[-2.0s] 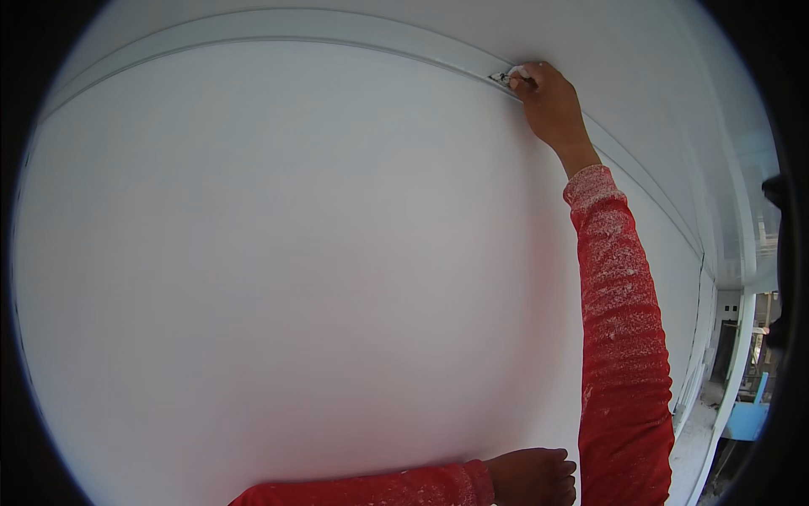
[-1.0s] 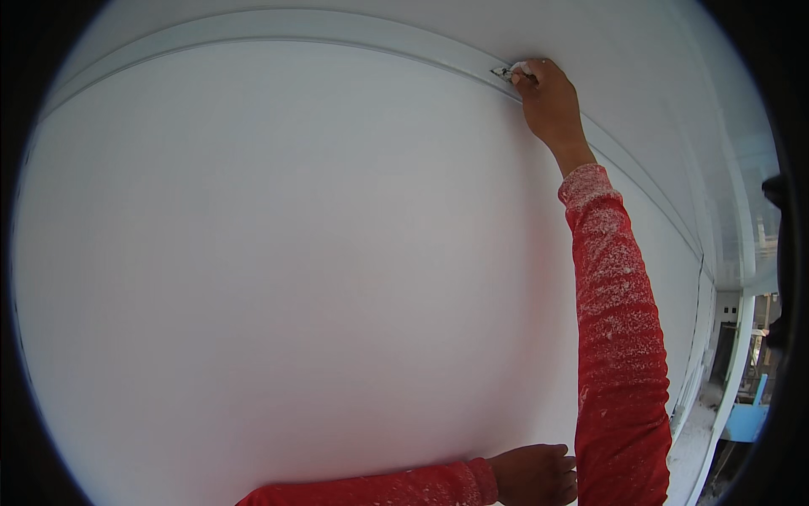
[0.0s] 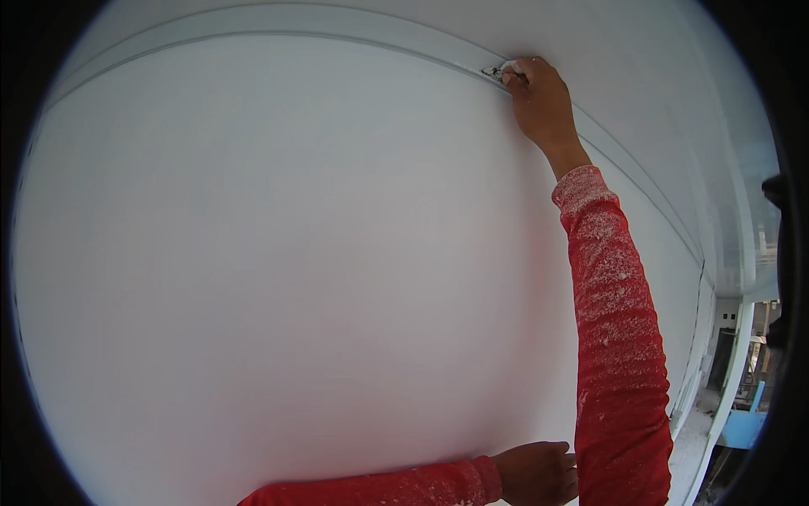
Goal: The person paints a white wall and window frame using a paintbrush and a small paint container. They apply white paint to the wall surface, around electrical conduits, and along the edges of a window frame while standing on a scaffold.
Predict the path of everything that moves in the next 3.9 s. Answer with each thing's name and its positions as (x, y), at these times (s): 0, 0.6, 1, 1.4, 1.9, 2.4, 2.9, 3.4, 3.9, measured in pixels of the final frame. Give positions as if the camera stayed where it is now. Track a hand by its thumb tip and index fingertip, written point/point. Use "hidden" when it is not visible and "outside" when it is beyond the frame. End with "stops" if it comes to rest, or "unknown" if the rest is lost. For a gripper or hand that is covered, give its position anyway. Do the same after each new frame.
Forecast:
small paint-stained scraping tool: (498, 72) (522, 10) outside (480, 82) (453, 83) (410, 99) (338, 140) (273, 163) outside
left hand: (564, 500)/(554, 491) outside unknown
right hand: (512, 74)/(508, 74) (533, 10)/(529, 13) outside (486, 82)/(487, 85) (460, 78)/(466, 78) (415, 97)/(420, 96) (340, 140)/(348, 140) (269, 162)/(282, 154) unknown

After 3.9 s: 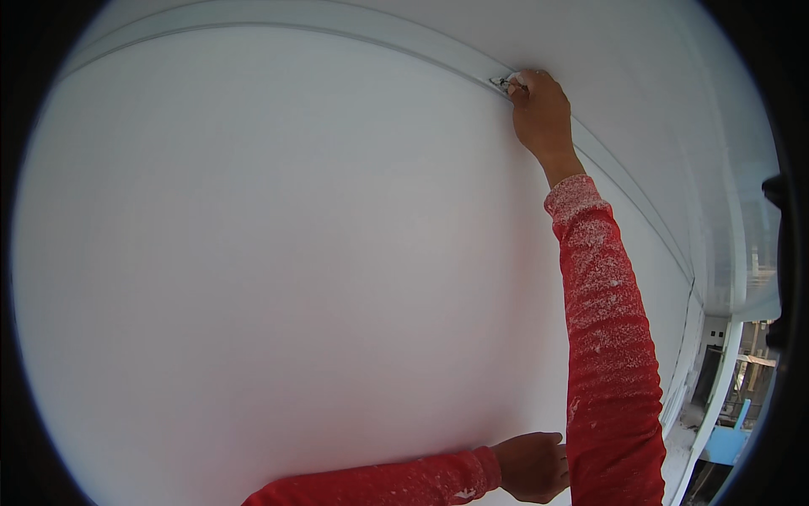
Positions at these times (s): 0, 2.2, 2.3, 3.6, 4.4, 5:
small paint-stained scraping tool: (506, 83) (594, 54) (592, 55) (633, 63) (633, 43) (600, 75)
left hand: (567, 478)/(579, 466) (705, 434)/(720, 417) (706, 434)/(721, 416) (696, 486)/(689, 479) unknown
right hand: (517, 85)/(513, 84) (599, 57)/(595, 57) (599, 57)/(595, 57) (637, 67)/(636, 68) (646, 42)/(644, 41) (609, 72)/(608, 72)

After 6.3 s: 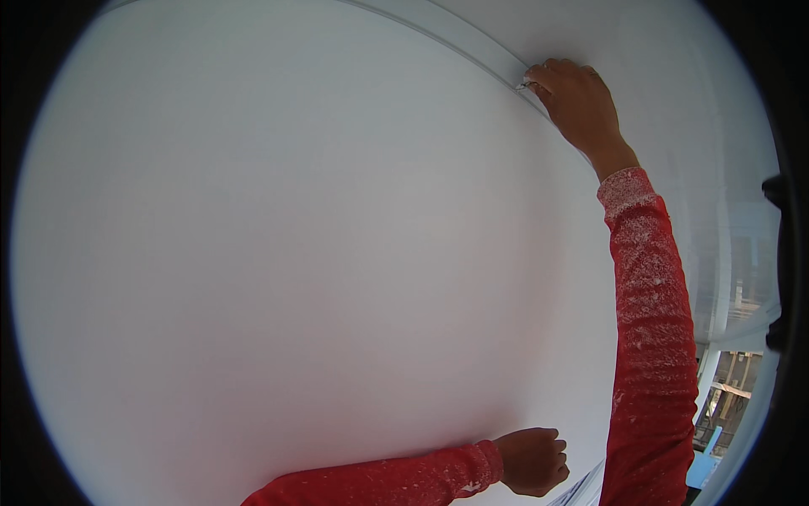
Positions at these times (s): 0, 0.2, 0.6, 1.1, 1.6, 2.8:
small paint-stained scraping tool: (525, 83) (511, 75) (519, 75) (549, 16) (565, 25) outside
right hand: (537, 82)/(536, 79) (526, 75)/(525, 72) (528, 70)/(527, 67) (566, 19)/(561, 16) (584, 26)/(577, 23) outside

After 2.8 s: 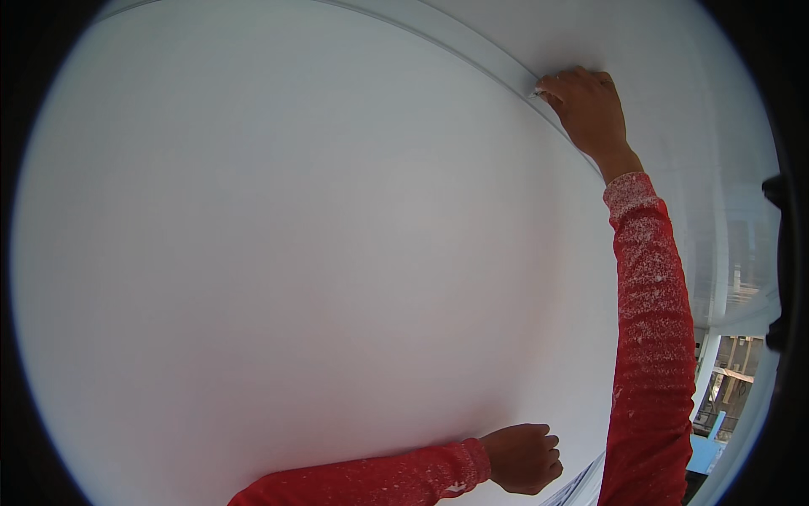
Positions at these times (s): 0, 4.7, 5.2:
left hand: (541, 473)/(532, 465) (747, 171)/(732, 137) unknown
right hand: (549, 92)/(546, 88) outside outside

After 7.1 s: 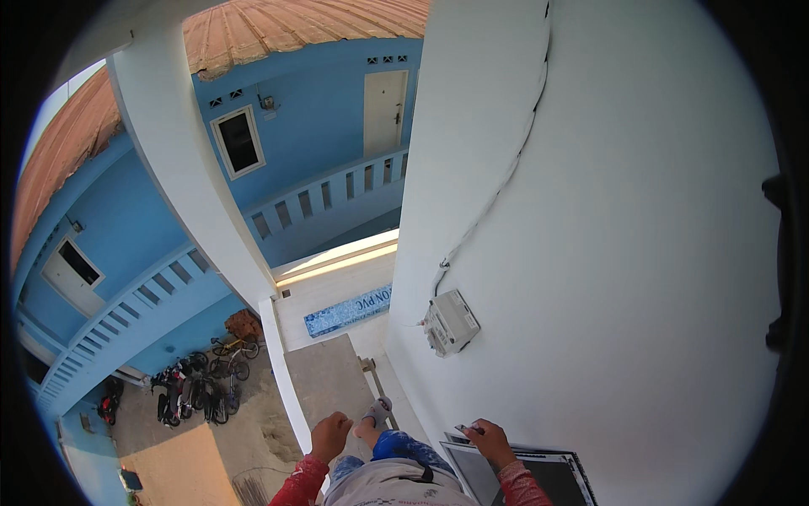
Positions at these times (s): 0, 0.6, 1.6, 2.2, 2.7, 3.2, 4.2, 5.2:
small paint-stained scraping tool: (469, 429) (450, 368) hidden hidden hidden hidden hidden hidden
left hand: (354, 420)/(348, 431) (365, 344)/(369, 341) (439, 323)/(452, 310) (356, 283)/(357, 276) (361, 293)/(360, 287) (360, 292)/(359, 287) stops
right hand: (464, 432)/(468, 433) (449, 367)/(452, 372) unknown

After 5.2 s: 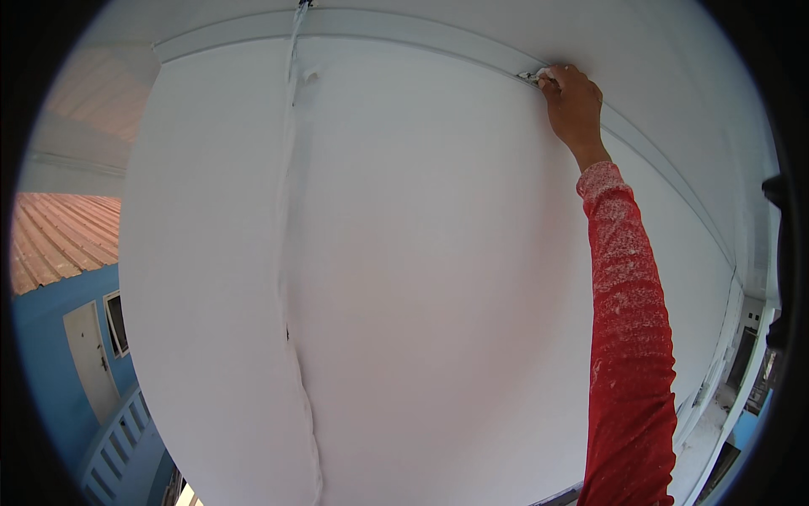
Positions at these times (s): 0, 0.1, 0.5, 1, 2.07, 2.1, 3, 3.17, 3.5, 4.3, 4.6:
small paint-stained scraping tool: (533, 77) (539, 74) (543, 76) (527, 77) (536, 93) (534, 92) outside outside hidden hidden hidden
right hand: (546, 76)/(544, 74) (548, 78)/(546, 75) (554, 77)/(552, 72) (545, 78)/(540, 71) (555, 87)/(548, 82) (554, 87)/(545, 82) outside outside unknown

